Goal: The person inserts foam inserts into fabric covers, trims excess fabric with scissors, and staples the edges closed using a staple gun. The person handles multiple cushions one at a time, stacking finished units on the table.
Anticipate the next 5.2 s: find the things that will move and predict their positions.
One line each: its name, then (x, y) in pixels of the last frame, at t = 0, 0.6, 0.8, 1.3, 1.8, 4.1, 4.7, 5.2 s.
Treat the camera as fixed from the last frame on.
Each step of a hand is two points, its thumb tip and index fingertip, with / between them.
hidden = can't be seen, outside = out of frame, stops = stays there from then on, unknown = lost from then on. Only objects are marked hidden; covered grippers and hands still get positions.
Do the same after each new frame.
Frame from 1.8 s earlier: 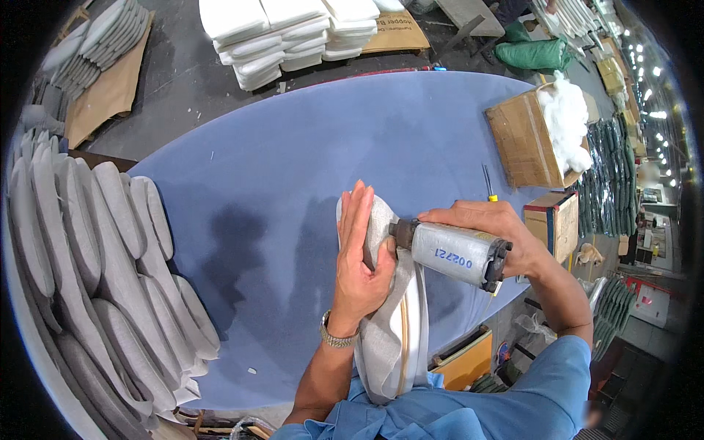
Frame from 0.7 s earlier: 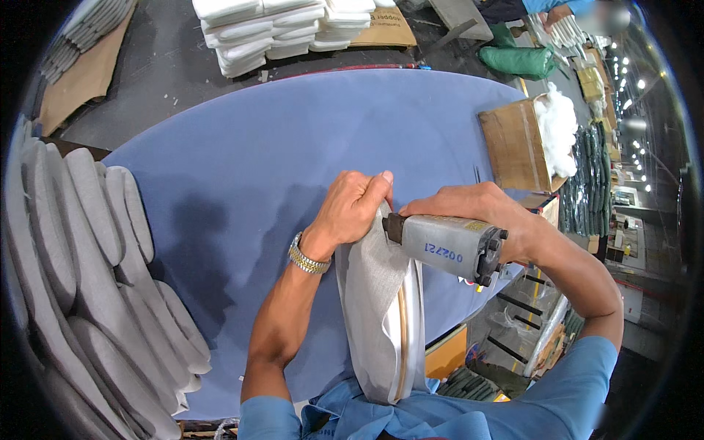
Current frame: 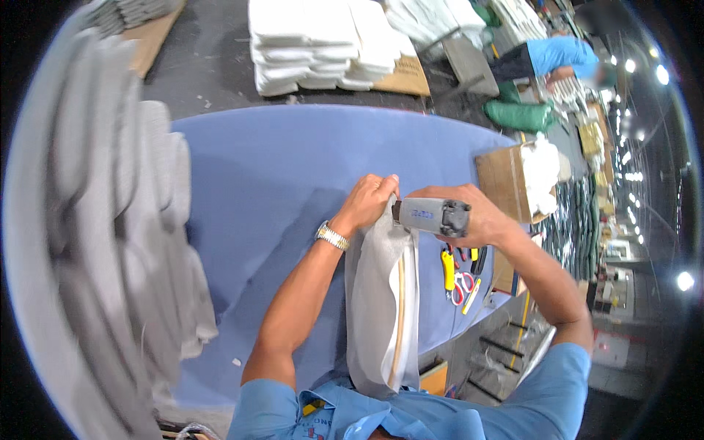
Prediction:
grey fabric-covered cushion: (383, 297) (418, 385) (430, 400) (422, 402) (364, 415) (309, 431) (320, 430) (314, 433)
silver pneumatic staple gun: (431, 216) (407, 297) (418, 334) stops
left hand: (395, 176)/(393, 202) (469, 329)/(446, 316) (481, 378)/(450, 355) (458, 416)/(446, 396) outside unknown
right hand: (437, 238)/(408, 199) (394, 295)/(400, 273) (421, 288)/(423, 265) (480, 339)/(420, 326) (405, 309)/(374, 312) (351, 387)/(330, 380) (344, 323)/(321, 325) (319, 303)/(300, 322)

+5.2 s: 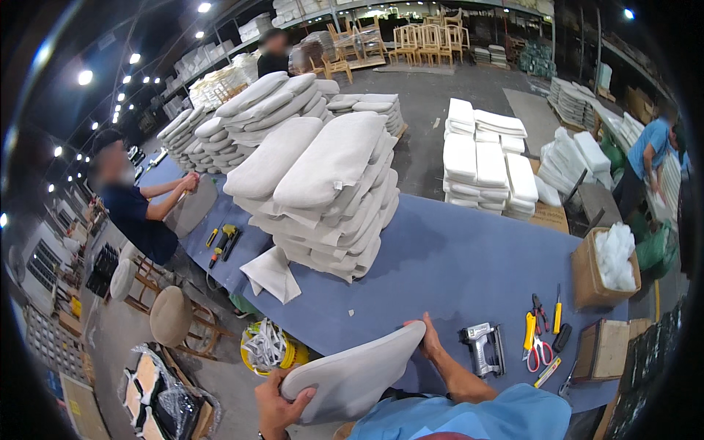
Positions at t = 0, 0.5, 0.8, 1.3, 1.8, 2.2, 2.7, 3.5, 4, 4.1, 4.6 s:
grey fabric-covered cushion: (352, 376) (406, 309) (390, 338) (356, 338) (360, 366) (362, 361) (363, 353) (356, 351) (348, 350) (348, 350) (368, 338)
left hand: (315, 386)/(295, 371) (382, 352)/(359, 322) (395, 328)/(370, 293) (313, 321)/(304, 305) (284, 316)/(305, 323) (327, 289)/(344, 301) (354, 274)/(369, 286) (324, 273)/(350, 284) (293, 276)/(336, 282) (295, 272)/(335, 281) (340, 249)/(362, 262)
right hand: (428, 310)/(408, 321) (395, 260)/(394, 254) (420, 300)/(400, 288) unknown

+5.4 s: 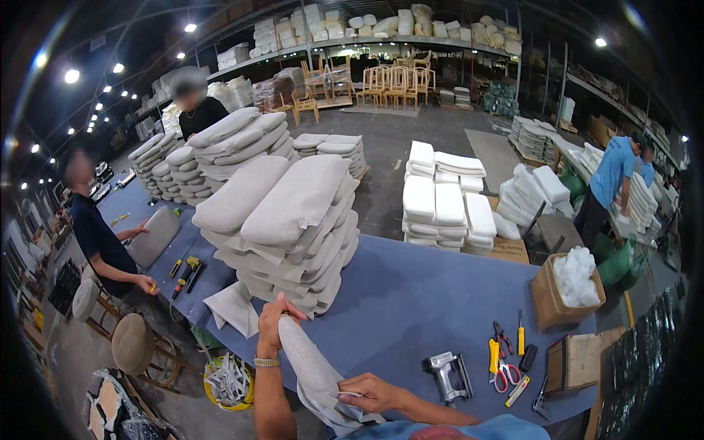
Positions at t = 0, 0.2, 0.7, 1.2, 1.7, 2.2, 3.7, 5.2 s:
grey fabric-covered cushion: (319, 377) (315, 367) (325, 358) (371, 350) (381, 366) (380, 370) (388, 367) (392, 350)
red and black pliers: (502, 338) (502, 338) (502, 338) (502, 338) (502, 338) (502, 338) (502, 338) (411, 333)
left hand: (279, 294)/(302, 319) (283, 287)/(305, 314) (282, 302)/(308, 309) (342, 365)/(356, 373) (377, 363)/(373, 352) (368, 338)/(374, 343) (396, 314)/(399, 311) (403, 317)/(403, 313)
right hand: (337, 399)/(346, 400) (341, 396)/(340, 396) (353, 382)/(353, 383) (400, 311)/(397, 323) (410, 304)/(405, 315) (408, 307)/(399, 319) (511, 371)/(516, 367) (413, 342)/(409, 334)

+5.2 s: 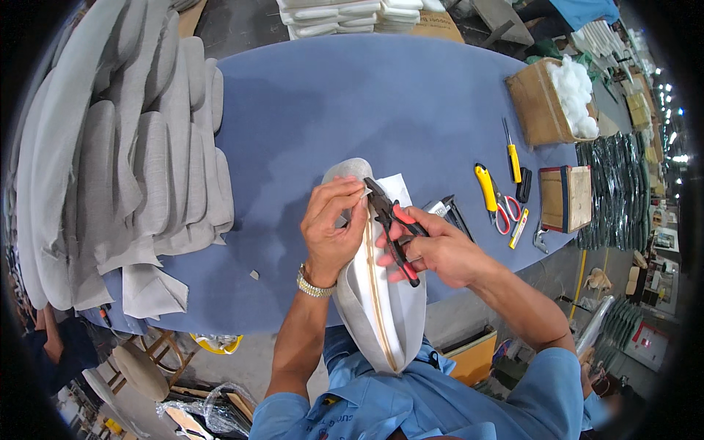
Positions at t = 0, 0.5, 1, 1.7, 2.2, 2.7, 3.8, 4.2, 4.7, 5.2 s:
grey fabric-covered cushion: (376, 275) (374, 277) (377, 280) (370, 273) (371, 268) (369, 266) (362, 261) (372, 260) (310, 292) (408, 362)
silver pneumatic staple gun: (445, 216) (445, 216) (445, 216) (445, 216) (432, 222) (448, 192) (403, 179) (395, 177) (440, 213) (414, 241)
red and black pliers: (393, 225) (391, 214) (391, 228) (408, 231) (448, 183) stops
left hand: (363, 196)/(362, 193) (362, 145)/(369, 154) (364, 162)/(373, 155) (348, 167)/(352, 146) (352, 183)/(349, 151) (352, 187)/(350, 149) (345, 155)/(360, 148) (347, 139)/(364, 164) (219, 86)/(273, 141) (482, 342)/(427, 355)
right hand: (405, 248)/(388, 227) (391, 238)/(382, 233) (384, 264)/(379, 246) (421, 261)/(396, 234) (439, 246)/(451, 218) (435, 225)/(431, 176) (407, 206)/(379, 165) (396, 201)/(372, 163) (425, 229)/(431, 197) (479, 110)/(368, 92)

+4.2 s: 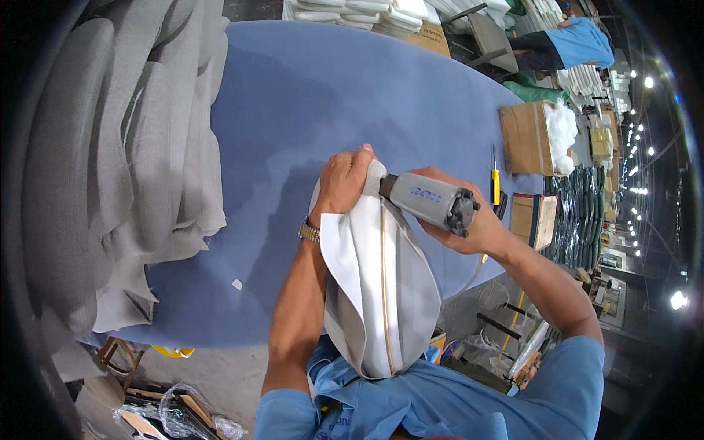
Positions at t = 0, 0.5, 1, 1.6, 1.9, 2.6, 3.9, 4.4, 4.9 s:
grey fabric-covered cushion: (377, 275) (365, 324) (502, 378) (432, 348) (369, 357) (309, 390) (385, 388) (343, 369) (359, 418)
silver pneumatic staple gun: (429, 200) (441, 234) (406, 254) stops
yellow-handled screwdriver: (495, 183) (495, 183) (495, 183) (495, 183) (495, 183) (495, 183) (495, 183) (495, 183) (471, 152)
left hand: (368, 147)/(374, 174) (355, 57)/(375, 155) (535, 353)/(496, 369) (462, 376)/(443, 374) (384, 414)/(344, 418) (412, 403)/(359, 383) (476, 411)/(514, 368) outside outside
right hand: (424, 223)/(408, 183) (423, 245)/(429, 214) (604, 217)/(571, 186) (546, 168)/(419, 200) (478, 190)/(375, 192) (442, 320)/(387, 286) (425, 205)/(358, 221) (456, 202)/(460, 197) (461, 154)/(462, 152)

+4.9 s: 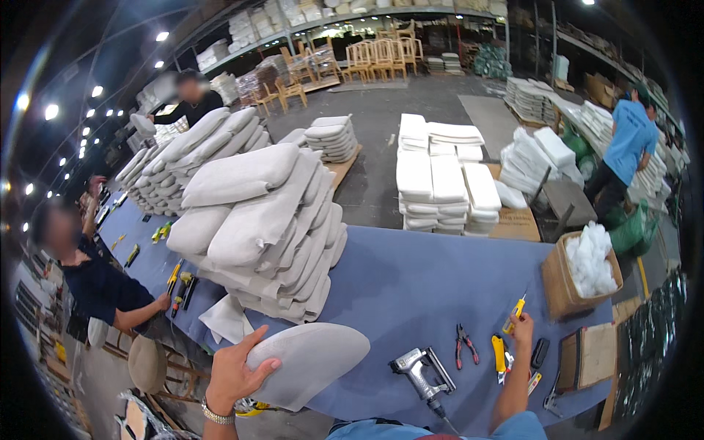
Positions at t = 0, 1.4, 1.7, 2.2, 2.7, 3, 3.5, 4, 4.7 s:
grey fabric-covered cushion: (308, 361) (278, 378) (259, 376) (300, 379) (322, 389) (365, 379) (329, 347) (347, 362) (340, 368)
yellow-handled screwdriver: (516, 312) (317, 303) (474, 335) (484, 343) stops
left hand: (282, 364)/(264, 332) (281, 357)/(258, 341) (231, 345)/(226, 331) (324, 372)/(280, 331) (316, 381)/(283, 346) (346, 381)/(320, 340) (313, 361)/(296, 354) (340, 368)/(317, 347) (338, 337)/(312, 317)
right hand: (510, 317)/(513, 316) (332, 292)/(329, 289) (470, 336)/(482, 334) (352, 322)/(336, 288) (351, 411)/(334, 350) (420, 390)/(395, 340) (378, 329)/(370, 332) (367, 344)/(372, 339) (360, 340)/(361, 354)

